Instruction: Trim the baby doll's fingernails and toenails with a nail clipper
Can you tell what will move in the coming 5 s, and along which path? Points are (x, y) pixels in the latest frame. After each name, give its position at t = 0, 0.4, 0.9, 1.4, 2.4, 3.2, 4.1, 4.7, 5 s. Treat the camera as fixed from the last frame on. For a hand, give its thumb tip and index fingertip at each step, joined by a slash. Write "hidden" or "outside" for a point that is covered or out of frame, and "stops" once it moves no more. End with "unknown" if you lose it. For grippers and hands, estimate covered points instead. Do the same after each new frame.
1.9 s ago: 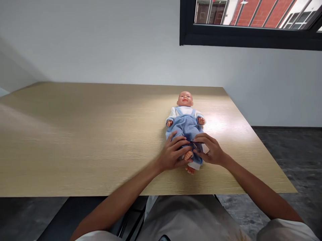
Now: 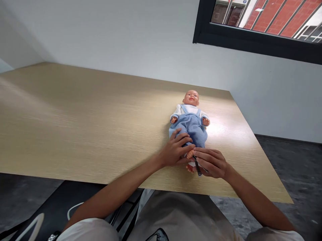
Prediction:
metal nail clipper: (198, 165) (197, 167) (198, 167) (196, 167) (194, 170) (193, 171) (194, 172) (190, 172) (213, 159)
left hand: (195, 161)/(194, 148) (194, 160)/(194, 148) (194, 161)/(194, 148) (193, 159)/(194, 148) (193, 160)/(194, 148) (192, 159)/(193, 148) (192, 159)/(194, 147) (190, 158)/(195, 148) (193, 175)/(194, 158)
right hand: (193, 170)/(196, 159) (193, 169)/(195, 161) (192, 170)/(198, 160) (192, 169)/(194, 162) (190, 169)/(191, 163) (189, 169)/(190, 164) (190, 169)/(189, 165) (186, 171)/(187, 166) (207, 163)/(213, 155)

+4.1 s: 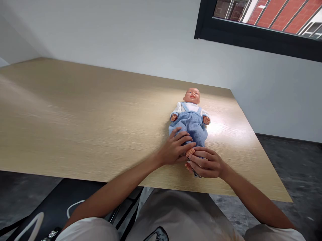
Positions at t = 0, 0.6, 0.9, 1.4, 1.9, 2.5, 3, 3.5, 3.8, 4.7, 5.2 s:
metal nail clipper: (195, 171) (191, 171) (214, 158) (204, 160) (206, 168) (206, 163) (201, 163) (200, 163) (199, 163) (202, 160) (203, 158)
left hand: (192, 157)/(195, 146) (191, 157)/(196, 146) (194, 174)/(194, 157) (197, 170)/(188, 163) (197, 165)/(186, 162) (198, 164)/(198, 150) (192, 152)/(195, 141) (193, 153)/(196, 142) (194, 153)/(197, 143) stops
right hand: (190, 168)/(190, 164) (187, 169)/(188, 165) (208, 162)/(214, 154) (207, 165)/(205, 155) (199, 175)/(207, 160) (202, 171)/(209, 159) (198, 173)/(206, 160) (196, 171)/(203, 160) (196, 170)/(203, 160) (198, 167)/(204, 157) (198, 163)/(203, 155)

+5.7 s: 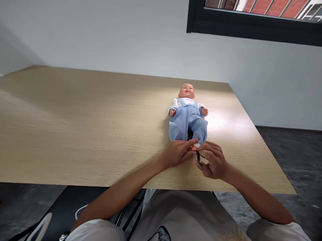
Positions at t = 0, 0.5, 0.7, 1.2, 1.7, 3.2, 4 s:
metal nail clipper: (199, 158) (201, 156) (200, 155) (199, 154) (194, 148) (190, 164) (202, 144)
left hand: (196, 153)/(198, 140) (195, 152)/(198, 140) (195, 152)/(198, 140) (195, 156)/(199, 143) (193, 155)/(192, 152) (194, 153)/(198, 143) (195, 155)/(196, 145)
right hand: (196, 161)/(200, 154) (195, 160)/(202, 152) (196, 160)/(201, 152) (194, 156)/(199, 152) (188, 156)/(194, 149) (184, 163)/(193, 155) (192, 148)/(198, 147)

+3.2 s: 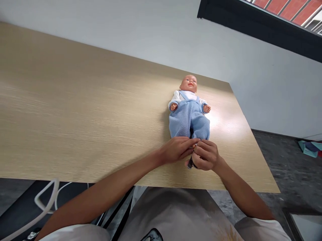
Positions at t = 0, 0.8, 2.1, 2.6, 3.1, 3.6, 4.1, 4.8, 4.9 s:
baby doll in blue overalls: (190, 112) (192, 111) (191, 112) (191, 112) (192, 115) (194, 141) (198, 145) (193, 145) (193, 145)
metal nail clipper: (191, 162) (205, 142) (192, 141) (192, 144) (209, 135) (210, 121) (211, 116) (202, 120) (197, 116)
left hand: (196, 151)/(200, 141) (197, 153)/(198, 142) (195, 150)/(195, 149) (194, 150)/(194, 149) (194, 159)/(200, 153) (199, 215)/(215, 202) (189, 149)/(193, 132) (189, 123)/(186, 116) (187, 122)/(185, 119)
right hand: (184, 161)/(195, 153) (195, 146)/(200, 145) (185, 148)/(194, 146) (185, 150)/(190, 147) (201, 137)/(202, 135) (208, 126)/(209, 118) (208, 122)/(209, 114) (203, 122)/(201, 117) (195, 122)/(196, 113)

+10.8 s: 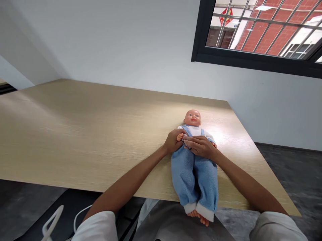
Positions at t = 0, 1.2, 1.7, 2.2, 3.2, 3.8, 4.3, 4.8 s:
baby doll in blue overalls: (194, 158) (192, 151) (197, 151) (194, 152) stops
metal nail clipper: (185, 143) (201, 213) (262, 211) (235, 159) (221, 131) (218, 135) (218, 137) (226, 134)
left hand: (185, 139)/(186, 136) (186, 135)/(186, 134) (185, 134)/(185, 135) (187, 149)/(184, 142) (213, 142)/(212, 144) (214, 140)/(209, 142) (213, 141)/(210, 143) (213, 136)/(213, 140)
right hand: (186, 147)/(184, 142) (214, 219)/(202, 196) (243, 220)/(241, 199) unknown

